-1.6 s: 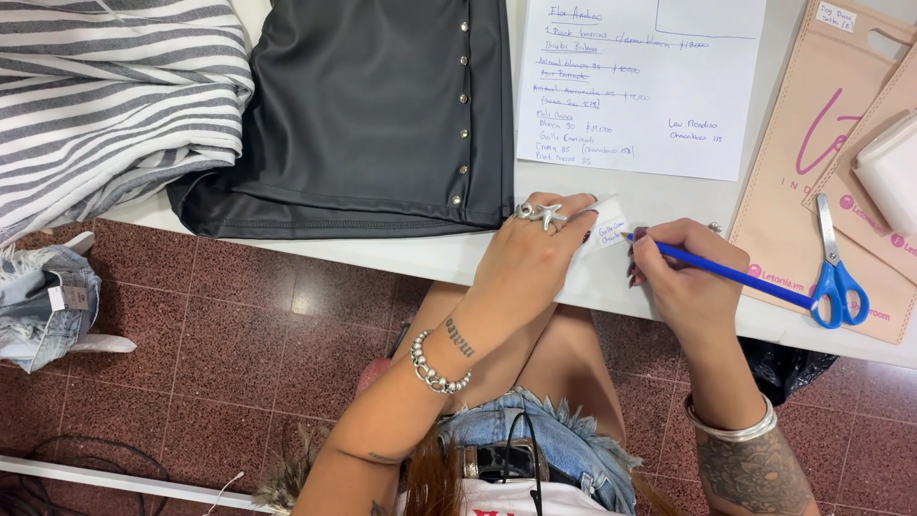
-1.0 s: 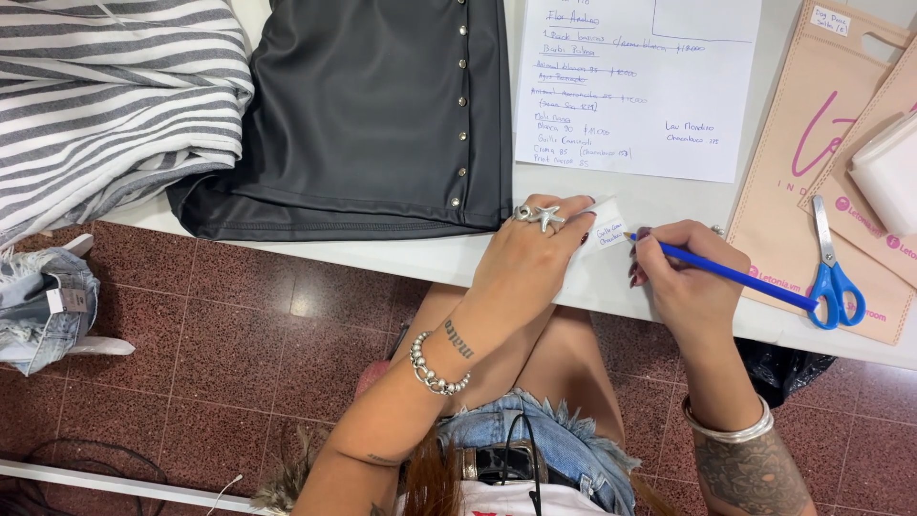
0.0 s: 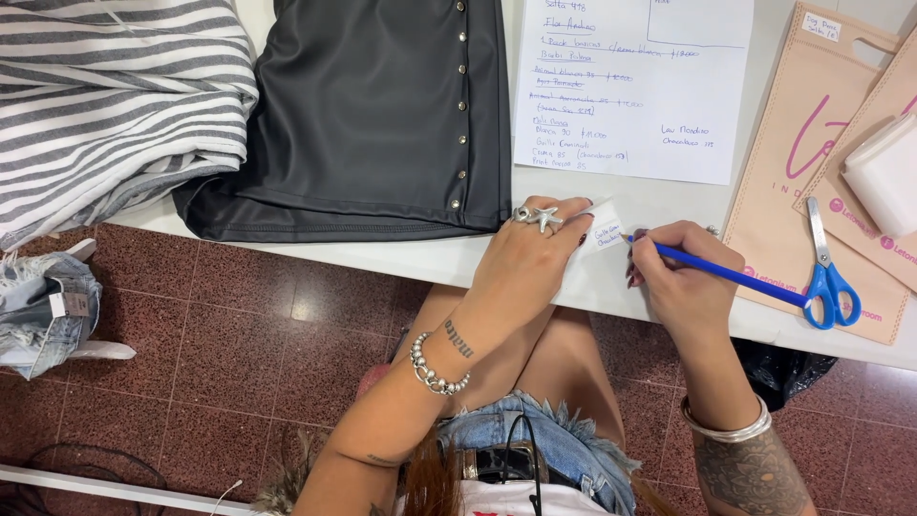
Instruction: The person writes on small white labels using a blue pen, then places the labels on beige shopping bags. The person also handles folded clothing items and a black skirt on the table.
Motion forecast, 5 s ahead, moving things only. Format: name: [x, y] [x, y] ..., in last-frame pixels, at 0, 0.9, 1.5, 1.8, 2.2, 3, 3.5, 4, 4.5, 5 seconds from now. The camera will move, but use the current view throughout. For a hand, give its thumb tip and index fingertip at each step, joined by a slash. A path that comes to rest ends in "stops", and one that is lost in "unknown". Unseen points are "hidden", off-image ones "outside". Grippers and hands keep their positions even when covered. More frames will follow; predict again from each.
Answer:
blue pen: [715, 269] [702, 172] [718, 226] stops
small white handwritten label: [608, 234] [607, 222] [623, 282] [637, 306] [624, 342] [656, 290] hidden hidden hidden [599, 373]
white label backing strip: [598, 225] [588, 222] [598, 267] [591, 297] [614, 297] [592, 247] stops
left hand: [569, 233]/[586, 224] [564, 232]/[582, 209] [590, 276]/[612, 258] [610, 312]/[624, 289] [608, 317]/[623, 288] [523, 230]/[526, 207] outside outside outside outside
right hand: [639, 235]/[637, 245] [666, 225]/[678, 255] [637, 297]/[643, 261] [635, 323]/[645, 303] [645, 345]/[638, 341] [648, 322]/[658, 293] [593, 302]/[592, 287] [606, 293]/[609, 273] [615, 306]/[606, 290] [623, 417]/[611, 380]

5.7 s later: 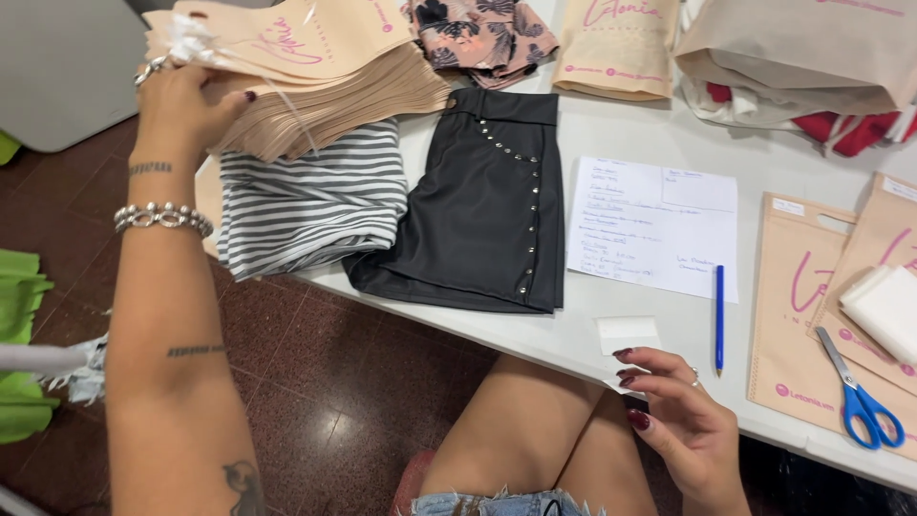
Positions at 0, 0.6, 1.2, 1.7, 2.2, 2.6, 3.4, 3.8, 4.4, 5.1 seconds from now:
small white handwritten label: [618, 384] hidden hidden [677, 353] [614, 279] [625, 297] [639, 295] [638, 300] [529, 293] [535, 271]
beige Letonia shopping bag: [301, 36] [262, 49] [260, 83] [424, 316] [584, 379] [588, 388] [592, 389] [590, 395] [614, 393] [648, 358]
left hand: [249, 93]/[220, 85] [217, 79]/[245, 70] [369, 114]/[378, 111] [594, 181]/[595, 200] [621, 205]/[631, 257] [637, 219]/[647, 250] [680, 238]/[677, 273] [674, 250]/[695, 274] [540, 241]/[580, 252] [557, 279]/[498, 238]
right hand: [635, 413]/[627, 387] [638, 401]/[628, 381] [647, 406]/[639, 385] [691, 386]/[688, 363] [637, 289]/[635, 271] [646, 295]/[640, 280] [669, 297]/[705, 261] [658, 307]/[711, 277] [671, 405]/[672, 384] [664, 410]/[667, 387]

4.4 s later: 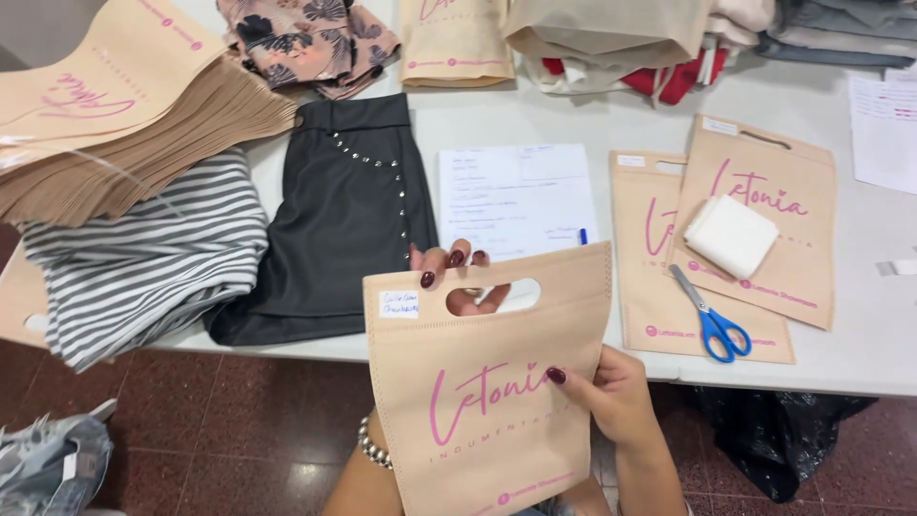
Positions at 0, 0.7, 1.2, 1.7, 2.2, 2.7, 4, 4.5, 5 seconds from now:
small white handwritten label: [400, 304] [399, 281] [433, 297] [494, 262] [572, 243] [545, 256] [573, 263] [701, 143] [718, 138]
beige Letonia shopping bag: [487, 384] [503, 346] [523, 374] [559, 357] [604, 352] [578, 368] [587, 394] [708, 309] [762, 235]
flattened roll of white labels: [731, 236] [731, 236] [731, 236] [731, 236] [731, 236] [731, 236] [775, 239] [868, 324] [873, 332]
left hand: [396, 250]/[436, 251] [417, 284]/[353, 256] [439, 302]/[390, 262] [489, 326]/[464, 275] [527, 414]/[513, 345] [513, 430]/[521, 388] [495, 455]/[491, 399] [622, 351]/[615, 274] [713, 268]/[702, 210]
right hand: [558, 374]/[559, 353] [556, 379]/[557, 356] [567, 411]/[564, 392] [591, 392]/[592, 374] [642, 374]/[650, 360] [727, 317]/[741, 306] [756, 257]/[771, 219] [845, 351]/[877, 317] [878, 377]/outside

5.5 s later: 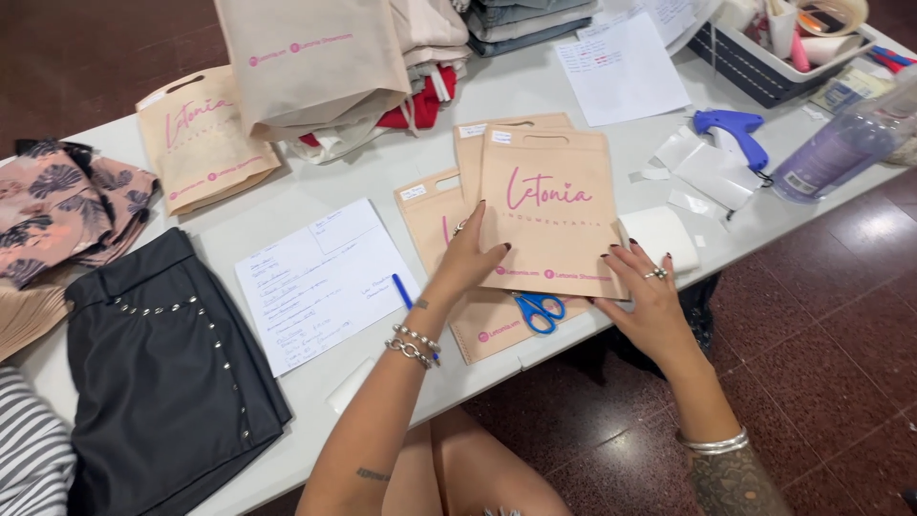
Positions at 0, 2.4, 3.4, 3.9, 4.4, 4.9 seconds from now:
blue pen: [405, 297] [405, 297] [405, 297] [412, 314] [405, 323] [400, 321]
small white handwritten label: [502, 138] [523, 131] stops
right hand: [596, 302]/[604, 261] [466, 335]/[464, 327] [418, 355]/[438, 336] [431, 340]/[441, 332] [423, 346]/[434, 333] [420, 348]/[424, 340]

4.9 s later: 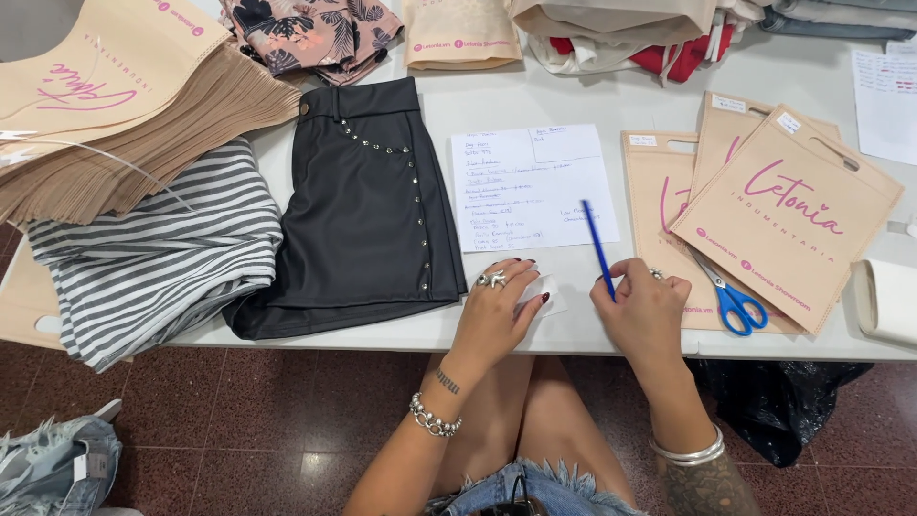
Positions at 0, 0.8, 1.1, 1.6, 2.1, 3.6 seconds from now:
blue pen: [599, 251] [545, 279] [531, 252] [539, 237] [514, 236] [548, 241]
left hand: [540, 296]/[537, 275] [529, 292]/[514, 262] [529, 299]/[515, 262] [532, 297]/[515, 267] [522, 303]/[514, 269] [534, 295]/[512, 273]
right hand: [606, 284]/[612, 279] [537, 275]/[539, 253] [526, 247]/[525, 245] [538, 225]/[543, 234] [511, 228]/[516, 237] [546, 233]/[550, 244]

